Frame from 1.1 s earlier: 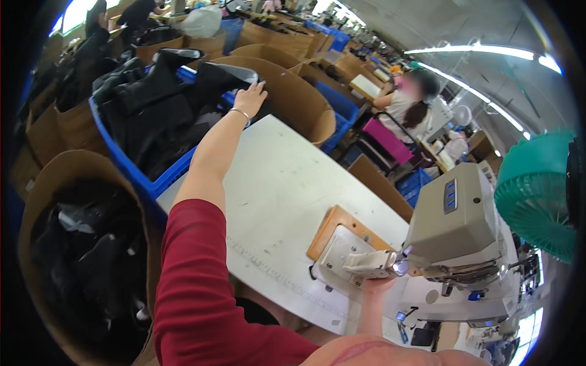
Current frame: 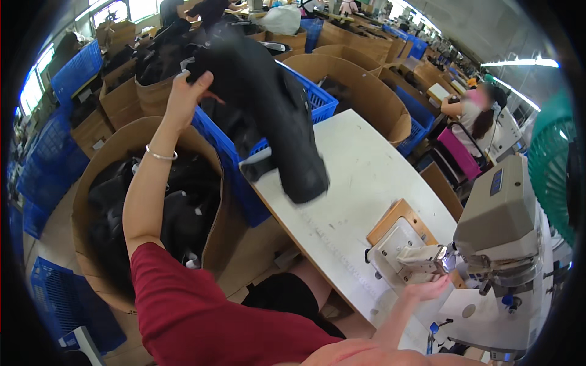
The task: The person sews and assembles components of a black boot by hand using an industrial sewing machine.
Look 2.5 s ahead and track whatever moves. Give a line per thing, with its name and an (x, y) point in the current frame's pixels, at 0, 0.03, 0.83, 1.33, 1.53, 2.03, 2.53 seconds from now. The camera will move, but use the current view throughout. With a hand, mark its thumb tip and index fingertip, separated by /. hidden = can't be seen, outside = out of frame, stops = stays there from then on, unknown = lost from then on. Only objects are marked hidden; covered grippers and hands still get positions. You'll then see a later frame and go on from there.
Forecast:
black boot upper: (266, 105) (265, 116) (344, 271) (374, 320) (378, 321) (373, 323) (382, 323)
left hand: (207, 69)/(211, 63) (210, 78)/(216, 72) (338, 224)/(359, 220) (385, 298)/(388, 296) (393, 277)/(393, 283) (381, 293)/(385, 293) (375, 307)/(388, 302)
right hand: (442, 273)/(442, 262) (442, 278)/(444, 268) (400, 267)/(387, 277) (395, 289)/(406, 298) (399, 288)/(407, 297) (394, 290)/(403, 298) (395, 295)/(410, 299)

